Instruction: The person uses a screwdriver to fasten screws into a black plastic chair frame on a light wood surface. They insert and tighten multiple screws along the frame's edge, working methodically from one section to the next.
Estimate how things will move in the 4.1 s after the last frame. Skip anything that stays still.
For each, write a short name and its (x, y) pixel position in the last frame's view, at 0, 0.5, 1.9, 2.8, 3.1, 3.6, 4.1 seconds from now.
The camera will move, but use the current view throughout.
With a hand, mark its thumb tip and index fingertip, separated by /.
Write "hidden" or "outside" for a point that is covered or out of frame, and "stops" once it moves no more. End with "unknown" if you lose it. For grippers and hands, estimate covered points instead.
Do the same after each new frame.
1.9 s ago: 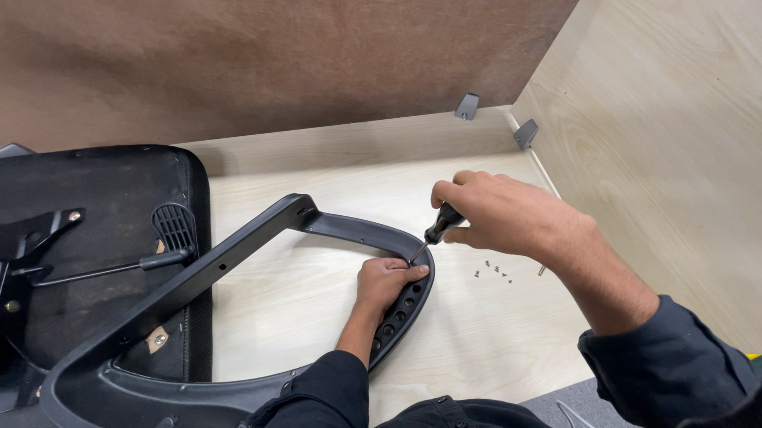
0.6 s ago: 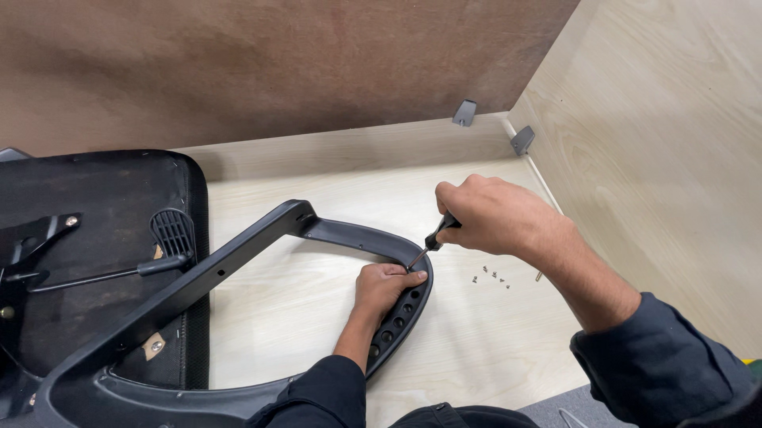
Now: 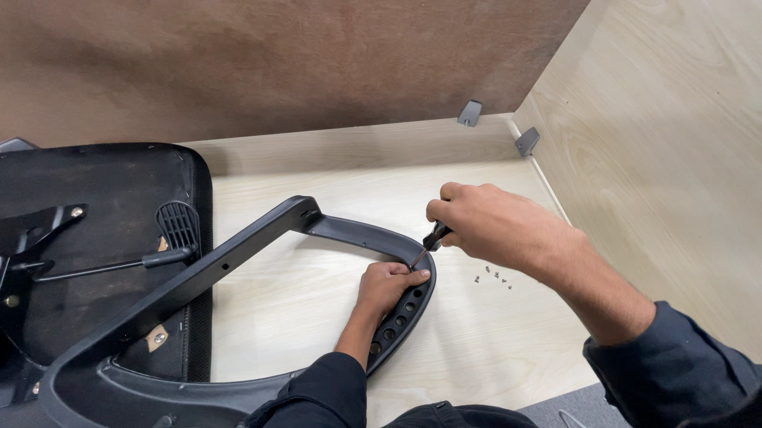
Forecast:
right hand: (440, 242)/(444, 225) (443, 240)/(454, 221) (453, 245)/(443, 233) (464, 241)/(459, 213) (450, 249)/(441, 232) (427, 241)/(431, 217) (440, 246)/(436, 227)

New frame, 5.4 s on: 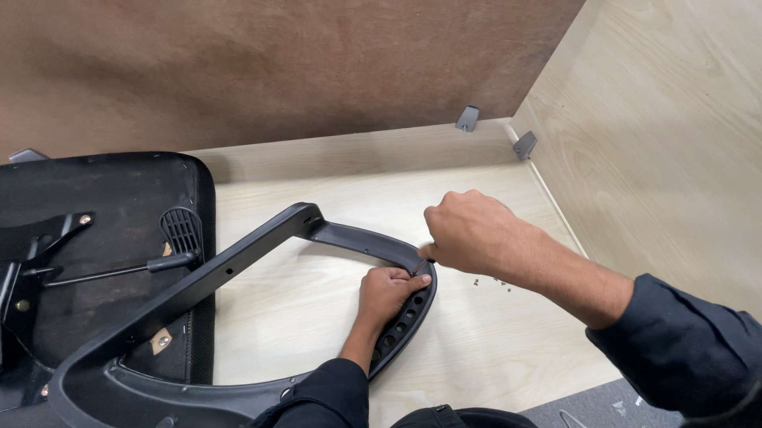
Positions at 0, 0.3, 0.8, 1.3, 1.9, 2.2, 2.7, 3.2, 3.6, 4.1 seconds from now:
black-handled screwdriver: (427, 253) (434, 250) (442, 250) (436, 252) (439, 251) (432, 251) (435, 252) (444, 252) (433, 251) (435, 253)
right hand: (428, 253)/(455, 246) (445, 257)/(442, 240) (451, 254)/(467, 239) (448, 257)/(446, 242) (459, 240)/(444, 238) (448, 244)/(431, 238) (454, 241)/(448, 243) (466, 261)/(467, 246) (449, 242)/(438, 238) (449, 246)/(455, 245)

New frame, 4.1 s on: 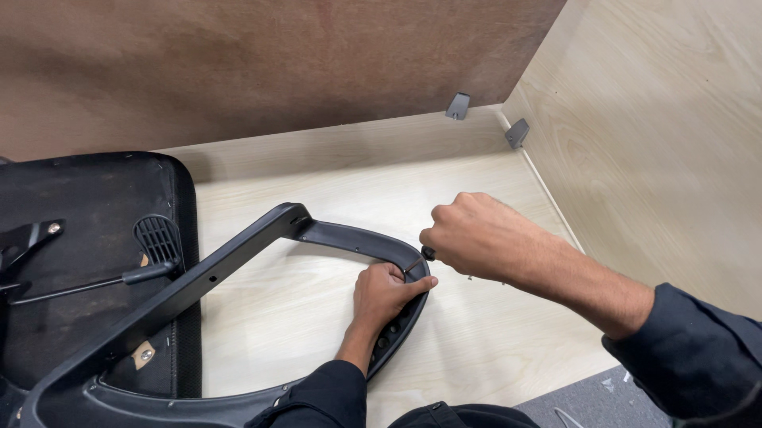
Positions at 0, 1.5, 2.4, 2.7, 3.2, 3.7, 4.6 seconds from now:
black-handled screwdriver: (429, 252) (430, 255) (429, 254) (430, 258) (452, 259) (410, 234) (414, 255)
black plastic chair armrest frame: (212, 273) (212, 276) (211, 279) (211, 278) (213, 274) (210, 275) (233, 260)
left hand: (437, 283)/(406, 295) (439, 289)/(406, 298) (441, 287)/(403, 301) (441, 289)/(406, 302) (426, 279)/(404, 283) (360, 250)/(370, 255) (378, 256)/(393, 271)
right hand: (443, 244)/(449, 243) (443, 251)/(457, 255) (439, 254)/(447, 251) (433, 257)/(445, 246) (470, 269)/(478, 257) (420, 247)/(431, 242) (425, 268)/(435, 268)

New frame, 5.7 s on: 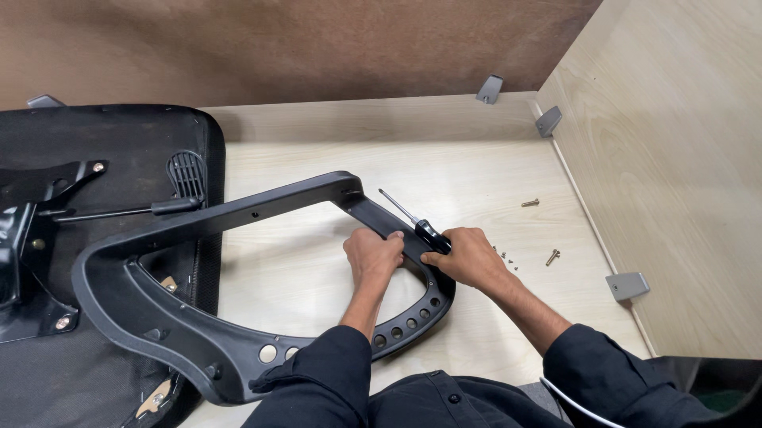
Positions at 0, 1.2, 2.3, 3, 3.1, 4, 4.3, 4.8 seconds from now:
black-handled screwdriver: (424, 229) (426, 220) (569, 251) (560, 250) (551, 243) (477, 216) (473, 220) (468, 227)
black plastic chair armrest frame: (254, 212) (269, 157) stops
small metal screw: hidden hidden (515, 240) (497, 237) (485, 230) (407, 200) (400, 205) (394, 211)
left hand: (400, 232)/(394, 251) (399, 219)/(395, 228) (471, 228)/(469, 213) (485, 243)/(480, 229) (483, 240)/(476, 223) (399, 203)/(405, 200) (393, 207)/(400, 204) (389, 213)/(396, 209)
right hand: (424, 260)/(442, 259) (425, 248)/(439, 250) (588, 263)/(602, 248) (581, 263)/(595, 248) (574, 259)/(588, 243) (503, 232)/(513, 215) (499, 229)/(507, 215) (500, 219)/(502, 238)

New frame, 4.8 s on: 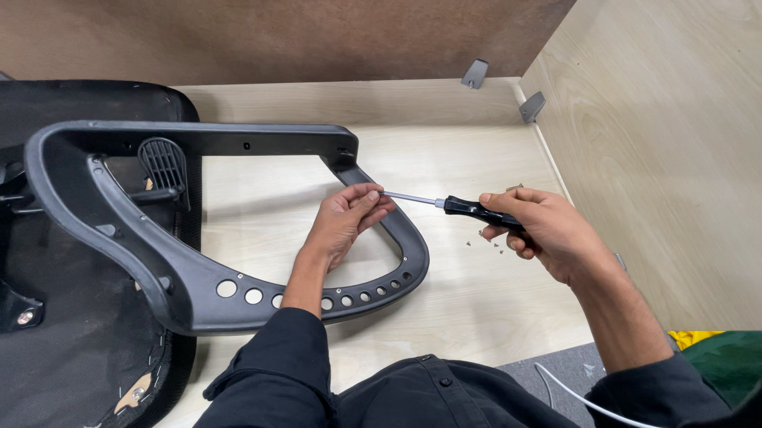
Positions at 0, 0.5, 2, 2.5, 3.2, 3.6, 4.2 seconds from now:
black-handled screwdriver: (456, 206) (448, 204) (438, 197) (430, 204) (424, 200) (407, 175) (400, 189)
small metal screw: (381, 193) (375, 191) (384, 202) (384, 208) (382, 210) (378, 211) (379, 216)
left hand: (376, 194)/(383, 190) (369, 191)/(382, 187) (372, 214)/(380, 216) (376, 214)/(383, 215) (377, 214)/(384, 217) (376, 213)/(383, 219) (403, 211)/(385, 222)
right hand: (488, 197)/(488, 216) (477, 199)/(477, 210) (459, 201)/(471, 184) (451, 211)/(459, 192) (439, 207)/(447, 191) (418, 175)/(414, 157) (420, 197)/(404, 170)

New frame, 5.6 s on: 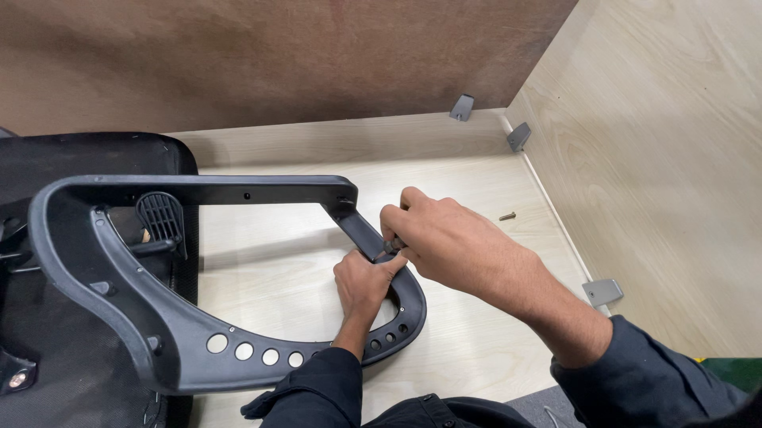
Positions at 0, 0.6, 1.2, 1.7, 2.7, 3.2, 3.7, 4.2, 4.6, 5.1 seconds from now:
right hand: (402, 250)/(396, 235) (400, 245)/(397, 230) (406, 244)/(399, 230) (400, 255)/(388, 236) (400, 251)/(415, 232) (412, 240)/(403, 239) (414, 258)/(401, 226) (406, 249)/(424, 241) (409, 243)/(407, 233) (418, 251)/(400, 226)

